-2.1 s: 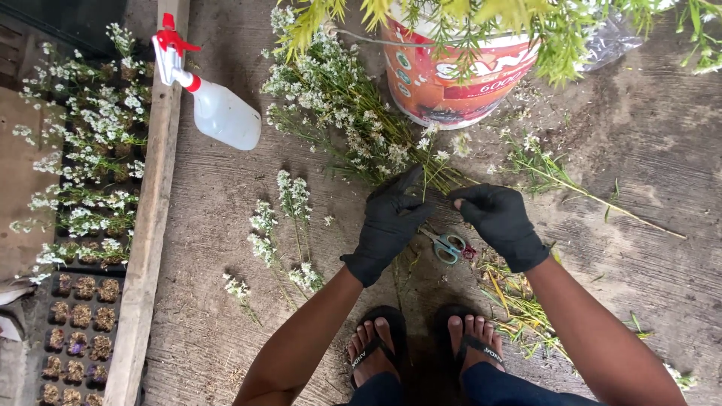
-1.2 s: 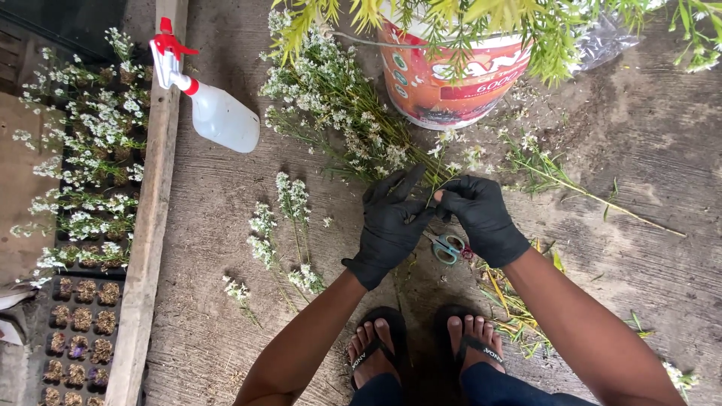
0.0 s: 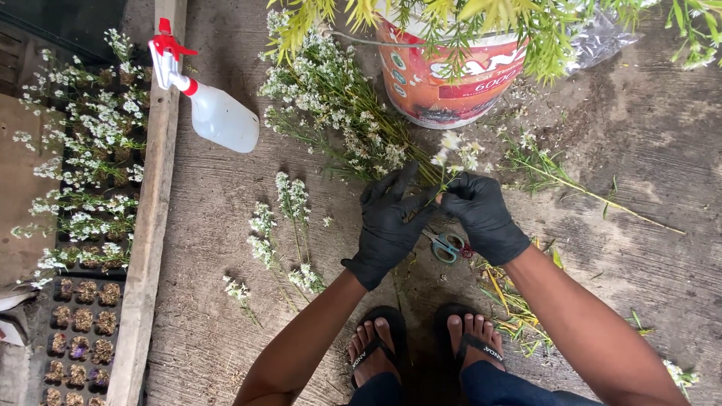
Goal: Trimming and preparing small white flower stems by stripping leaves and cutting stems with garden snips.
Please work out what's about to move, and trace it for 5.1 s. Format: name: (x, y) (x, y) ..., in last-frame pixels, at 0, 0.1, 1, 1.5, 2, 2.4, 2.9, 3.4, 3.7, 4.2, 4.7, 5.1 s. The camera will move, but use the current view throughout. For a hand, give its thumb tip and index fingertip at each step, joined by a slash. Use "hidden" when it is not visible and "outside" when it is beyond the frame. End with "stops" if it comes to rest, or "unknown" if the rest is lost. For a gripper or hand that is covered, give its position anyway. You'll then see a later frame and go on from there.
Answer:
small white flower sprig: (448, 169) (450, 169) (430, 171) (436, 170) (427, 177) stops
left hand: (435, 207)/(435, 187) (436, 206)/(437, 190) (437, 200)/(433, 190) (435, 201)/(432, 191) (430, 196)/(422, 187) (429, 190)/(420, 179) (427, 191)/(421, 188) (432, 193)/(423, 168) (436, 198)/(421, 185) (427, 185)/(418, 176) (429, 183)/(421, 175) (432, 189)/(420, 185)
right hand: (435, 194)/(441, 195) (437, 194)/(444, 196) (434, 189)/(433, 182) (428, 189)/(427, 190) (430, 205)/(426, 199) (423, 212)/(421, 202) (431, 203)/(427, 191) (435, 203)/(430, 195) (448, 195)/(444, 184) (436, 194)/(438, 180) (443, 203)/(443, 195) (438, 196)/(438, 189)

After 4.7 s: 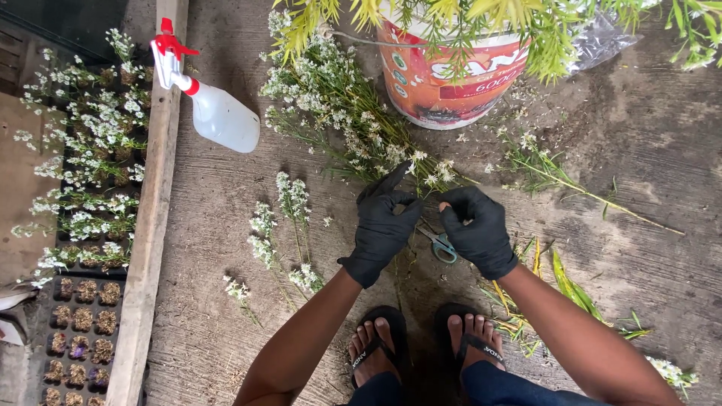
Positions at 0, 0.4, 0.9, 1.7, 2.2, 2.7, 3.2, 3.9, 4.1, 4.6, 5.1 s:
small white flower sprig: (425, 180) (427, 180) (428, 188) (428, 186) (428, 184) (441, 192) (439, 197) (442, 194) (443, 192) (443, 196) (447, 192)
left hand: (430, 184)/(422, 176) (434, 190)/(422, 185) (436, 198)/(421, 180) (423, 200)/(420, 184) (430, 202)/(423, 180) (431, 204)/(437, 205) (427, 209)/(433, 210) (423, 204)/(439, 210) (422, 205)/(433, 206) (417, 205)/(423, 205) (423, 205)/(426, 205)
right hand: (444, 204)/(444, 196) (439, 196)/(439, 189) (433, 199)/(432, 198) (433, 202)/(430, 201) (455, 245)/(463, 240) (451, 207)/(453, 203) (443, 203)/(445, 198) (431, 201)/(434, 200) (446, 191)/(450, 197) (434, 194)/(438, 199) (424, 195)/(430, 187)

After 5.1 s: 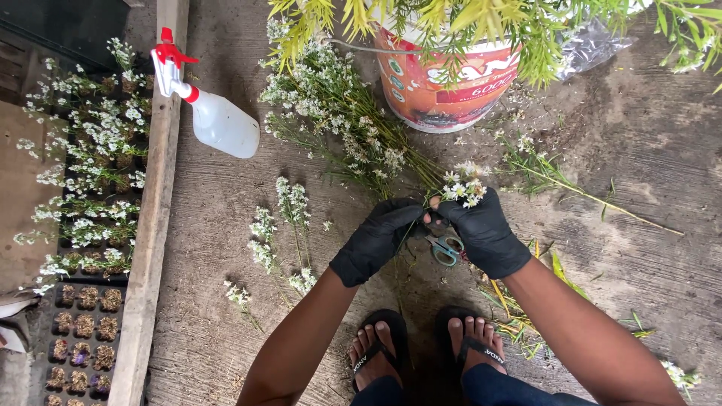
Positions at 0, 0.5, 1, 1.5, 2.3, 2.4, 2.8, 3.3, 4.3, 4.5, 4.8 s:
small white flower sprig: (444, 195) (444, 197) (422, 187) (409, 185) (417, 195) stops
left hand: (420, 209)/(424, 208) (421, 211)/(427, 211) (409, 205)/(418, 212) (408, 210)/(408, 214) (412, 213)/(413, 226) (413, 217)/(414, 225) (413, 217)/(407, 231) (411, 215)/(413, 227) (408, 213)/(404, 230) (408, 213)/(406, 230) (410, 214)/(412, 229)
right hand: (421, 199)/(427, 191) (423, 208)/(428, 194) (476, 234)/(482, 235) (426, 193)/(430, 183) (419, 204)/(429, 196) (426, 205)/(434, 197) (416, 216)/(413, 206) (405, 217)/(405, 209) (432, 206)/(437, 197) (430, 204)/(434, 199) (436, 199)/(443, 194)

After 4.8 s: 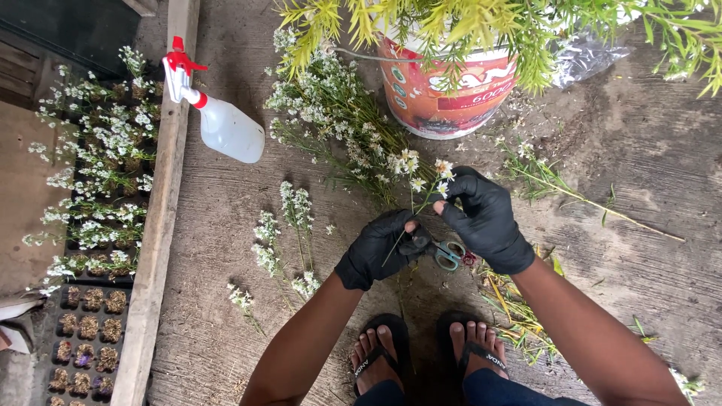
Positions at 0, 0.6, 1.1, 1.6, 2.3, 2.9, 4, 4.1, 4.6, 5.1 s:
teal-handled garden snips: (444, 253) (444, 253) (444, 253) (444, 253) (444, 253) (444, 253) (436, 248) (436, 248) (437, 245) (470, 240)
left hand: (412, 216)/(414, 232) (410, 214)/(414, 227) (414, 220)/(422, 224) (414, 216)/(417, 227) (413, 217)/(418, 227) (415, 215)/(421, 229) (396, 211)/(404, 224) (398, 210)/(405, 223) (391, 210)/(399, 219) (385, 212)/(388, 214)
right hand: (437, 202)/(444, 197) (431, 206)/(432, 200) (425, 205)/(435, 191) (429, 204)/(432, 196) (420, 211)/(428, 199) (430, 229)/(430, 218) (443, 255)/(446, 243) (443, 261)/(445, 244) (447, 259)/(448, 242) (465, 252)/(466, 225)

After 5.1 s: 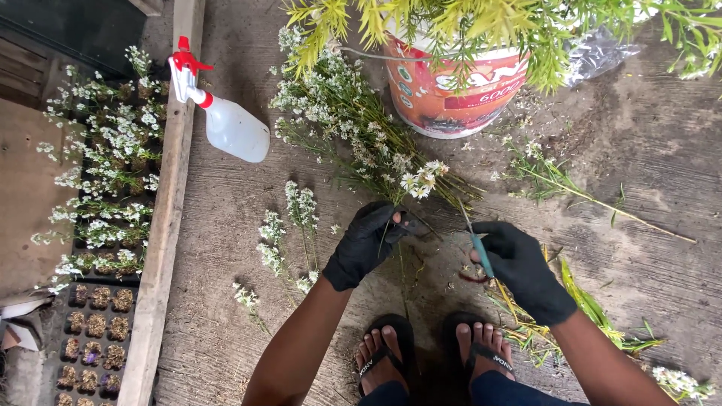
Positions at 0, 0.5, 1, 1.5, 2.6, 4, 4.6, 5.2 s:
small white flower sprig: (410, 192) (414, 192) (416, 193) (417, 195) (415, 193) (427, 204) (432, 194) (431, 191)
teal-handled garden snips: (476, 240) (463, 235) (463, 229) (464, 229) (444, 247) (432, 270) (426, 262) (437, 264)
left hand: (389, 211)/(392, 213) (393, 212)/(395, 218) (393, 214)/(399, 218) (397, 213)/(401, 218) (396, 213)/(400, 218) (404, 219)/(409, 224) (407, 208)/(414, 212) (410, 206)/(418, 211)
right hand: (471, 252)/(471, 225) (461, 251)/(460, 225) (459, 243)/(460, 219) (463, 241)/(460, 219) (442, 257)/(444, 242) (468, 213)/(461, 197) (431, 285)/(429, 267) (442, 270)/(440, 254)

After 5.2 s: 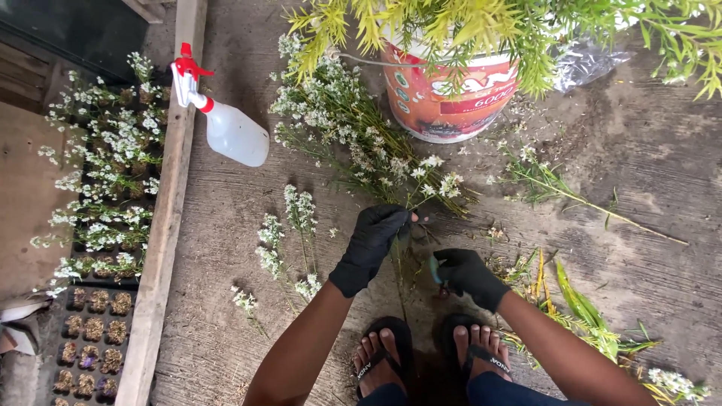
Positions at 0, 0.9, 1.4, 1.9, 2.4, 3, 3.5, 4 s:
small white flower sprig: (426, 194) (416, 187) (417, 188) (419, 187) (419, 189) (405, 181) stops
teal-handled garden snips: (434, 267) (478, 226) (473, 230) (471, 226) (472, 225) (466, 218) (461, 208) (461, 206)
left hand: (406, 208)/(414, 214) (398, 207)/(407, 211) (401, 206)/(410, 209) (403, 207)/(410, 211) (405, 207)/(412, 211) (384, 205)/(389, 204) stops
right hand: (438, 273)/(436, 257) (483, 245)/(471, 217) (477, 240)/(463, 218) (478, 233)/(464, 213) (478, 233)/(464, 215) (475, 247)/(477, 208) (465, 229)/(464, 191) (465, 228)/(466, 191)

